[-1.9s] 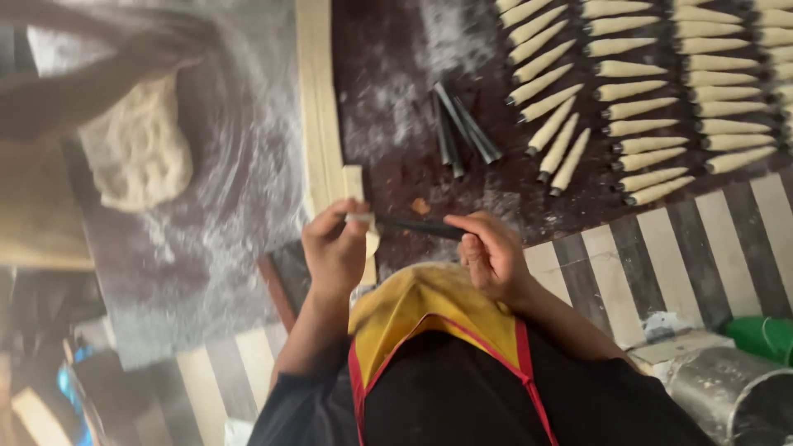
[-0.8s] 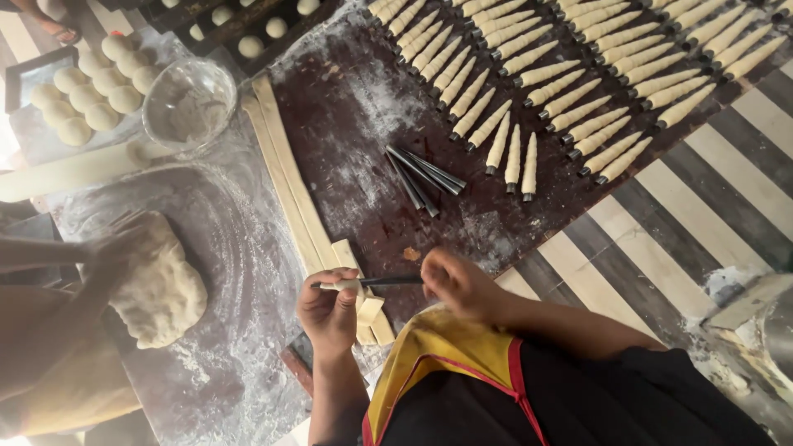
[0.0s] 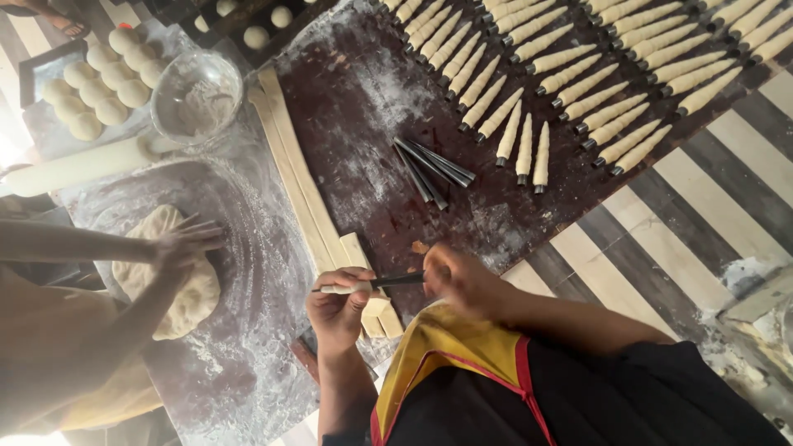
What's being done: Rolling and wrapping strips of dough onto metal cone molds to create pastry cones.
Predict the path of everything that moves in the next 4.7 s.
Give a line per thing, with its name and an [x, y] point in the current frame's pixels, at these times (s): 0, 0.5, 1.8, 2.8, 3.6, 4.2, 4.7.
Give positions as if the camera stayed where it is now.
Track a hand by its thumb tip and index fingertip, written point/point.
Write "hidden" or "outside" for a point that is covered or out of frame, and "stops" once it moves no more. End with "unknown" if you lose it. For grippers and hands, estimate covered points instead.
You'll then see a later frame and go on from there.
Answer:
metal cone mold: [375, 282] [378, 278] [401, 260] [398, 259] [385, 249] [383, 245] [384, 239]
long dough strip: [364, 282] [363, 278] [356, 253] [357, 242] [353, 241] [422, 273] [421, 271]
left hand: [364, 294]/[355, 279] [369, 291]/[359, 275] [401, 278]/[385, 255] [412, 280]/[395, 252] [413, 275]/[388, 242] [405, 276]/[384, 238] [404, 270]/[380, 234]
right hand: [430, 265]/[441, 273] [433, 263]/[441, 280] [443, 246]/[454, 270] [423, 275]/[439, 266] [423, 265]/[431, 273] [425, 263]/[415, 255] [429, 253]/[437, 279]

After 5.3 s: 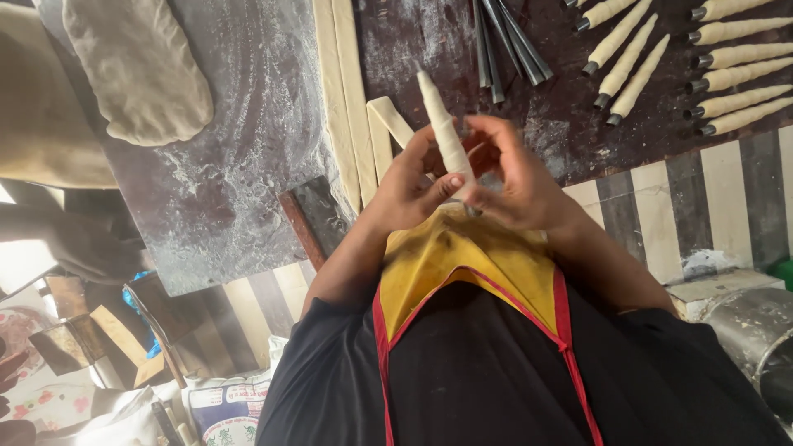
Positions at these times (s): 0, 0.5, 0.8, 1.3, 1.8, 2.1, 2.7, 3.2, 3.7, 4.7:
metal cone mold: [446, 139] [475, 142] [491, 137] [517, 127] [506, 129] [539, 122] [625, 78] [659, 68] stops
long dough strip: [394, 124] [398, 127] [395, 118] [386, 123] [386, 123] [386, 123] [386, 123] [386, 123] [418, 100] [385, 125]
left hand: [460, 179]/[448, 120] [466, 203]/[465, 172] [457, 180]/[456, 174] [502, 191]/[492, 152] [493, 171]/[494, 158] [486, 158]/[495, 149] [465, 146]/[461, 126] [390, 124]/[385, 103] [411, 130]/[407, 114] [352, 113]/[344, 108]
right hand: [474, 188]/[466, 127] [473, 183]/[458, 139] [484, 185]/[478, 152] [505, 174]/[515, 143] [515, 167]/[499, 135] [513, 173]/[511, 133] [587, 113]/[607, 102] [534, 179]/[544, 198] [496, 186]/[512, 197] [489, 199]/[514, 197]

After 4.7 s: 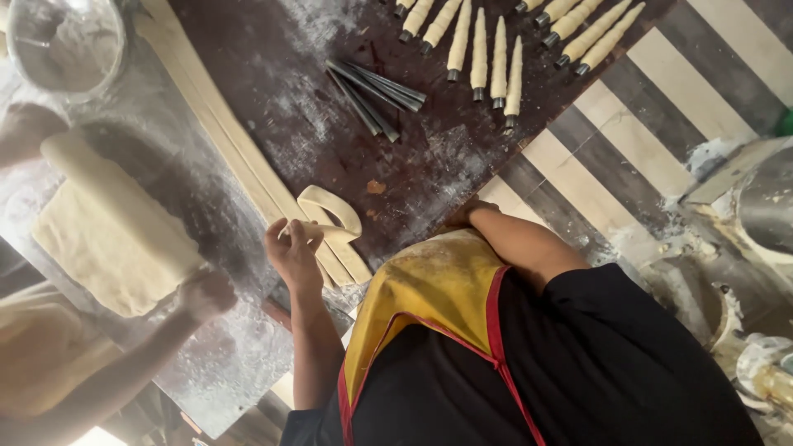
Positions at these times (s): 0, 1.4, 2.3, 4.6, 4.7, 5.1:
metal cone mold: [370, 111] [380, 92] [349, 301] [338, 293] [322, 300] [319, 311]
long dough strip: [328, 217] [320, 322] [344, 257] [346, 252] [340, 258] [338, 266]
left hand: [295, 223]/[289, 219] [284, 401]/[295, 399] [351, 251]/[316, 234] [346, 256]/[331, 235] [342, 254]/[327, 233] [343, 265]/[331, 246]
right hand: [456, 219]/[479, 205] [400, 136]/[399, 109] [412, 259]/[390, 245] [423, 227]/[447, 242] [414, 222]/[439, 246] [417, 234]/[433, 240]

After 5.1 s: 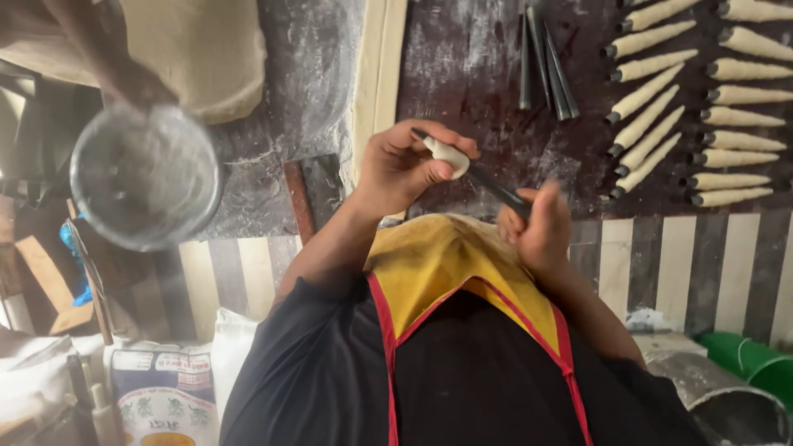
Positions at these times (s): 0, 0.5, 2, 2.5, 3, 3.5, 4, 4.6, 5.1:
metal cone mold: [478, 175] [466, 172] [461, 171] [465, 167] [454, 160] [448, 165] [439, 167] [437, 170] [454, 142]
long dough strip: [449, 159] [433, 169] [444, 169] [447, 168] [449, 173] [440, 178] [436, 185] [427, 195] [465, 163]
left hand: [450, 162]/[454, 136] [430, 154]/[455, 150] [446, 174]/[452, 143] [452, 172]/[462, 153] [455, 181]/[461, 156] [442, 157]/[451, 158] [436, 130]/[435, 168] [405, 127]/[426, 143] [462, 158]/[457, 109]
right hand: [536, 189]/[524, 207] [520, 170]/[525, 226] [511, 185]/[510, 206] [509, 191]/[492, 194] [509, 171]/[498, 204] [507, 166]/[500, 217] [474, 196]/[472, 196] [489, 191]/[489, 228] [471, 189]/[493, 179]

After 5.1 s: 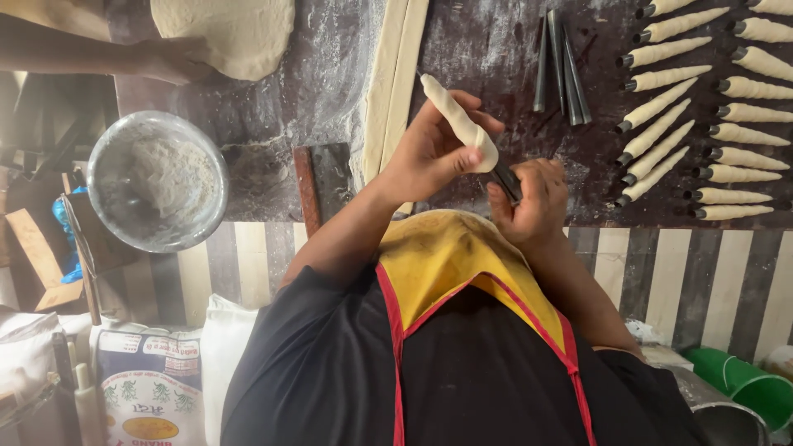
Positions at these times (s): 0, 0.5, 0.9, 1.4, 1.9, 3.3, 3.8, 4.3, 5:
metal cone mold: [471, 136] [481, 132] [497, 137] [522, 144] [524, 126] [587, 164] [635, 174] [624, 171] [647, 163]
long dough strip: [481, 159] [494, 167] [508, 179] [522, 187] [509, 184] [527, 194] [534, 131] stops
left hand: [478, 153]/[475, 104] [490, 167]/[484, 112] [493, 181]/[493, 125] [493, 186]/[496, 136] [487, 171]/[485, 124] [479, 176]/[487, 172] [519, 203]/[517, 190] [529, 192]/[527, 185] [408, 83]/[404, 77]
right hand: [486, 184]/[507, 176] [525, 166]/[506, 173] [497, 196]/[514, 176] [522, 176]/[502, 176] [534, 164]/[486, 162] [502, 194]/[503, 164] [531, 202]/[552, 177] [534, 200]/[546, 168] [601, 178]/[621, 171]

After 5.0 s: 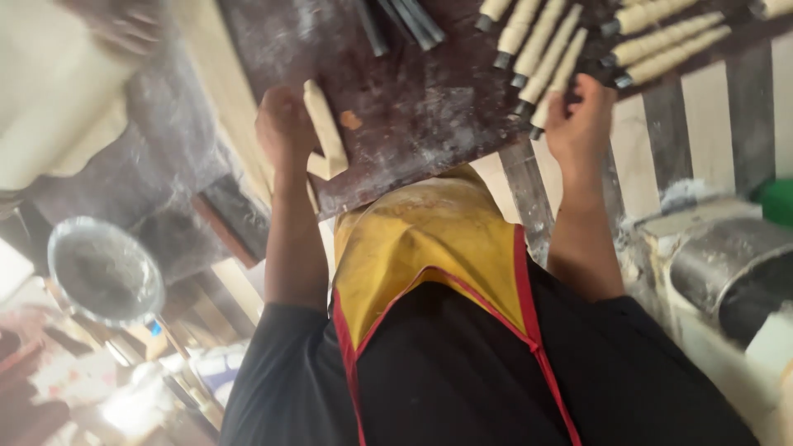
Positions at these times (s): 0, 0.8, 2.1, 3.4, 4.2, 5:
metal cone mold: [560, 81] [566, 132] stops
metal cone mold: [370, 27] [392, 54] [249, 339] [278, 296] [288, 298] [243, 319]
long dough strip: [326, 136] [244, 200] [316, 246] [283, 254] [297, 252] [300, 246]
left hand: [301, 97]/[297, 92] [254, 162]/[240, 135] [317, 240]/[303, 205] [298, 238]/[293, 210] [308, 230]/[306, 197] [318, 245]/[308, 210]
right hand: [549, 96]/[568, 78] [420, 69]/[424, 39] [392, 272]/[379, 246] [421, 209]/[421, 232] [411, 228]/[411, 244] [401, 228]/[405, 243]

